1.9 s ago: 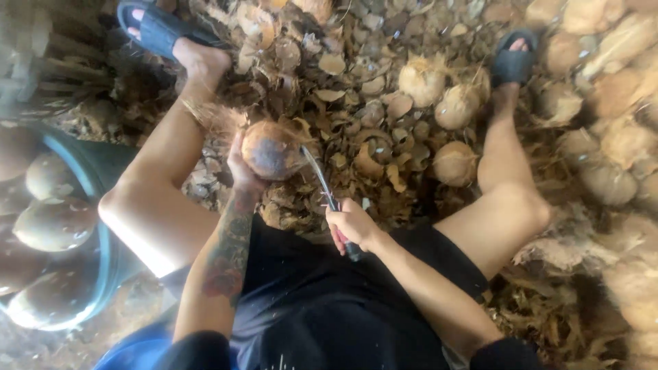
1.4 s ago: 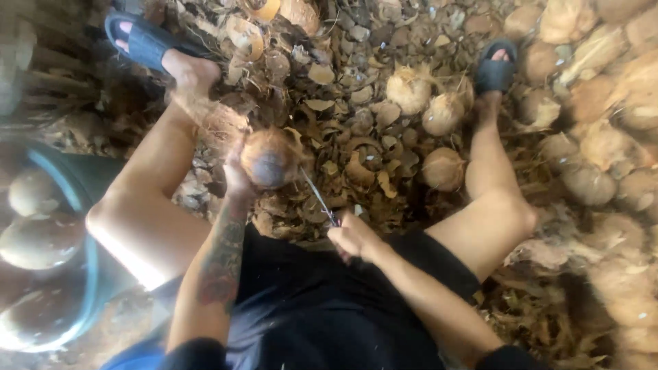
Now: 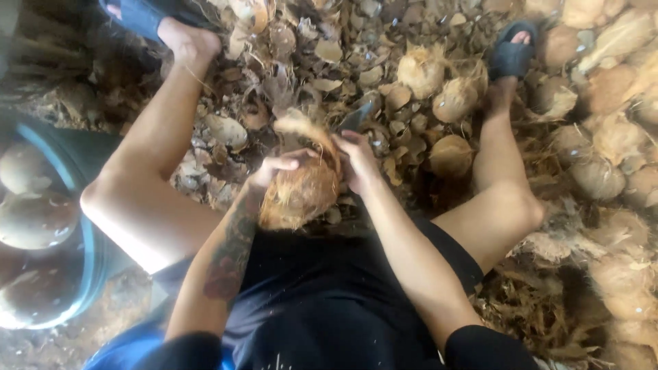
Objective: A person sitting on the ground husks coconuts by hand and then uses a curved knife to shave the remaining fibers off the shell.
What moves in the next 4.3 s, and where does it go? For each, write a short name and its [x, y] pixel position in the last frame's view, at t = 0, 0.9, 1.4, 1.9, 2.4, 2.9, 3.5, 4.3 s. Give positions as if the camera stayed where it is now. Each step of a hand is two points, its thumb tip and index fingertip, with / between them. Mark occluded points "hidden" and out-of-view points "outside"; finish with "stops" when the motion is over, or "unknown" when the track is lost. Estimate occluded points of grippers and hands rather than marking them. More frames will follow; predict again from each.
coconut: [304, 189] [342, 143] [321, 169] [326, 148] [314, 147] [316, 149] [349, 196] [333, 168]
strip of coconut husk: [308, 132] [394, 92] [530, 42] hidden hidden hidden hidden hidden
strip of coconut husk: hidden hidden hidden [275, 174] [270, 156] [400, 91] outside hidden
left hand: [300, 163]/[325, 152] [340, 137]/[367, 136] [314, 139]/[345, 140] [317, 166]/[313, 117] [264, 140]/[301, 151] [318, 100]/[327, 117] [336, 196]/[356, 180] [322, 149]/[349, 111]
right hand: [334, 132]/[345, 129] [422, 104]/[409, 97] [560, 65]/[543, 66] [284, 196]/[297, 164] [290, 132]/[294, 146] [410, 101]/[379, 124] outside [435, 100]/[387, 131]

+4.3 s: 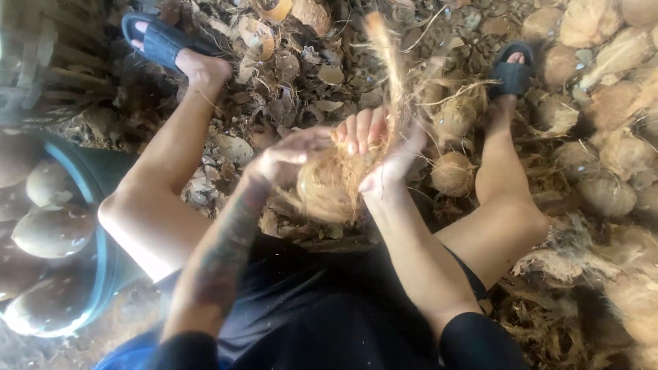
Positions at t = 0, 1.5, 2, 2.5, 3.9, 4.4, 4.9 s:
coconut: [332, 183] [335, 164] hidden hidden [309, 189] [280, 190] [247, 194]
curved knife with purple handle: [344, 133] [344, 133] [344, 133] [344, 133] [342, 191] [350, 225] [308, 261]
strip of coconut husk: [393, 92] [467, 150] [532, 219] [581, 272] hidden hidden hidden
left hand: [321, 165]/[347, 130] [410, 175]/[415, 132] [615, 288]/[655, 273] [548, 268]/[604, 259] [324, 208]/[298, 162] [252, 180]/[263, 172] [197, 173]/[230, 155]
right hand: [417, 115]/[375, 144] [496, 153]/[484, 145] unknown

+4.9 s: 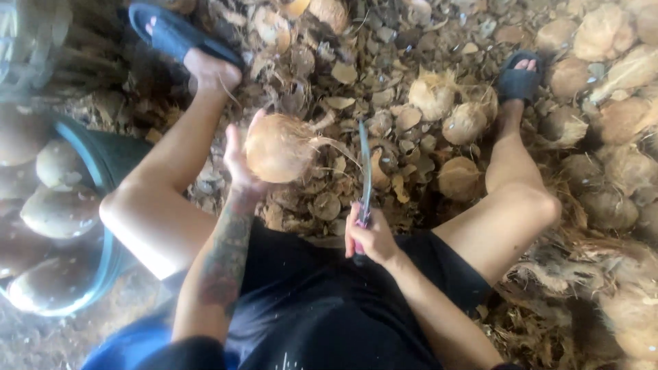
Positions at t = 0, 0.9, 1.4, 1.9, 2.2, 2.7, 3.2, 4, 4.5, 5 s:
coconut: [279, 148] [288, 159] [292, 156] [286, 154] [295, 161] [297, 159] [298, 164] [295, 158] stops
curved knife with purple handle: [366, 187] [427, 271] [427, 273] [459, 274] [329, 195] [335, 198] [510, 271] [344, 186] [410, 270] [473, 295]
left hand: [227, 125]/[258, 112] [262, 141]/[283, 142] [263, 138]/[286, 136] [257, 140]/[280, 132] [270, 143]/[290, 141] [271, 137]/[291, 138] [263, 141]/[295, 142] [270, 133]/[291, 130] [263, 137]/[292, 134] [263, 143]/[284, 139]
right hand: [346, 230]/[353, 244] [346, 251]/[348, 253] [347, 242]/[346, 244] [355, 248]/[355, 254] [336, 243]/[341, 248] [339, 238]/[349, 258] [380, 288]/[395, 283] [347, 210]/[351, 227] [336, 208]/[339, 213] [378, 243]/[372, 247]

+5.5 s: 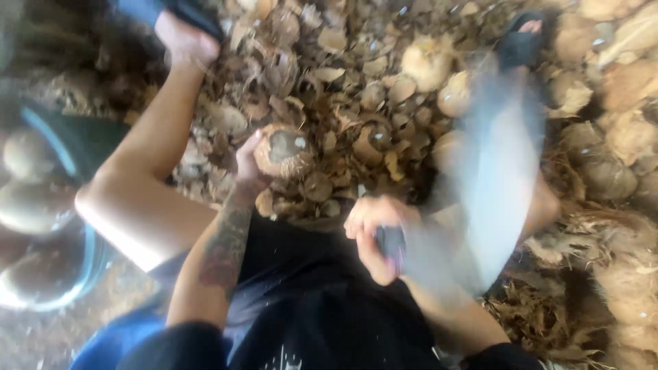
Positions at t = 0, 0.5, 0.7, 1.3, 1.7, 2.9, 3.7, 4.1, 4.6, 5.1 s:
coconut: [283, 152] [285, 144] [279, 144] [285, 150] [282, 145] [276, 142] [267, 140] [262, 146] [270, 141] [270, 140]
curved knife with purple handle: [478, 226] [400, 149] [402, 219] [432, 265] [424, 163] [317, 170] [330, 158] [334, 186] [342, 190] [335, 192]
left hand: [251, 130]/[276, 125] [273, 135]/[272, 125] [253, 128]/[275, 123] [262, 128]/[276, 121] [249, 122]/[288, 118] [247, 119]/[268, 121] [236, 126]/[258, 122] [233, 117]/[258, 111] [232, 116]/[253, 108] [235, 121]/[260, 113]
right hand: [353, 227]/[359, 238] [354, 219]/[360, 236] [341, 216]/[342, 229] [349, 193]/[353, 197] [361, 235]/[364, 244] [334, 217]/[344, 226] [343, 231]/[346, 232] [341, 220]/[350, 235] [336, 219]/[342, 236] [332, 219]/[340, 236]

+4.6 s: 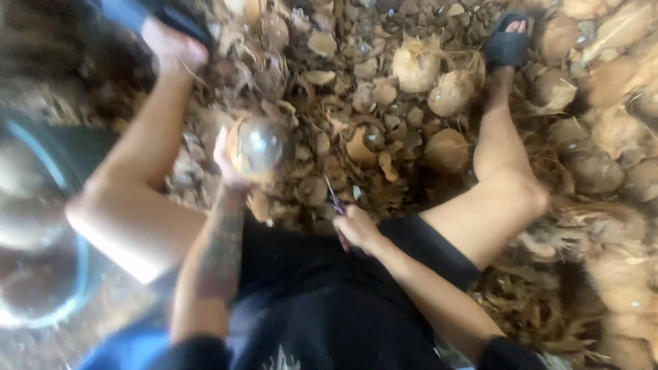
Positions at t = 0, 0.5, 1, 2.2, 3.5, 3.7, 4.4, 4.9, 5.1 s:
coconut: [260, 148] [260, 148] [262, 152] [262, 152] [265, 147] [273, 154] [261, 159] [265, 155] [256, 161]
curved knife with purple handle: [333, 195] [326, 197] [301, 187] [310, 191] [339, 159] [459, 295] [307, 174] [343, 186] [334, 189]
left hand: [222, 124]/[243, 115] [225, 128]/[249, 120] [234, 133]/[256, 130] [231, 133]/[252, 127] [221, 135]/[258, 124] [241, 132]/[266, 129] [236, 137]/[255, 136] [248, 133]/[261, 131] [230, 131]/[249, 130]
right hand: [328, 225]/[335, 241] [325, 224]/[332, 241] [320, 228]/[331, 233] [326, 230]/[333, 237] [341, 219]/[344, 230] [325, 203]/[328, 206] [337, 209]/[347, 227] [310, 205]/[314, 206] [337, 224]/[343, 238]

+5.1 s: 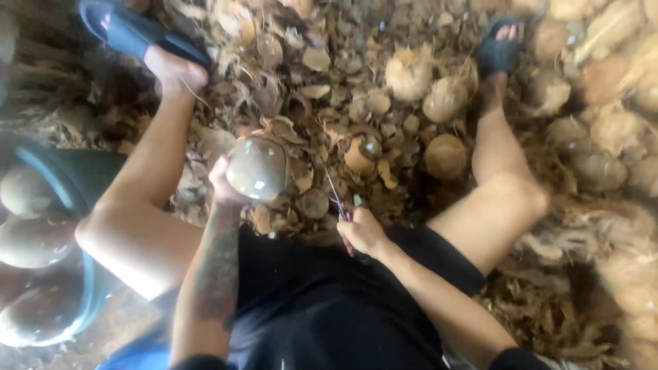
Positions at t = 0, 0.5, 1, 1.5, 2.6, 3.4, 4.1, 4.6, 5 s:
coconut: [257, 168] [260, 163] [272, 167] [268, 153] [267, 157] [270, 153] [271, 161] [266, 154] [265, 163]
curved knife with purple handle: [334, 193] [337, 195] [323, 183] [329, 178] [406, 274] [320, 174] [373, 149] [324, 192] [338, 191]
left hand: [231, 140]/[249, 138] [225, 141]/[248, 139] [256, 148]/[264, 140] [257, 145]/[259, 137] [240, 134]/[261, 136] [239, 137]/[258, 131] [232, 141]/[262, 134] [263, 158]/[254, 139] [240, 146]/[260, 140]
right hand: [339, 228]/[345, 241] [335, 225]/[342, 236] [338, 225]/[348, 231] [328, 224]/[335, 231] [327, 228]/[336, 234] [326, 225]/[331, 232] [335, 224]/[345, 232] [325, 228]/[330, 236] [322, 233]/[329, 234]

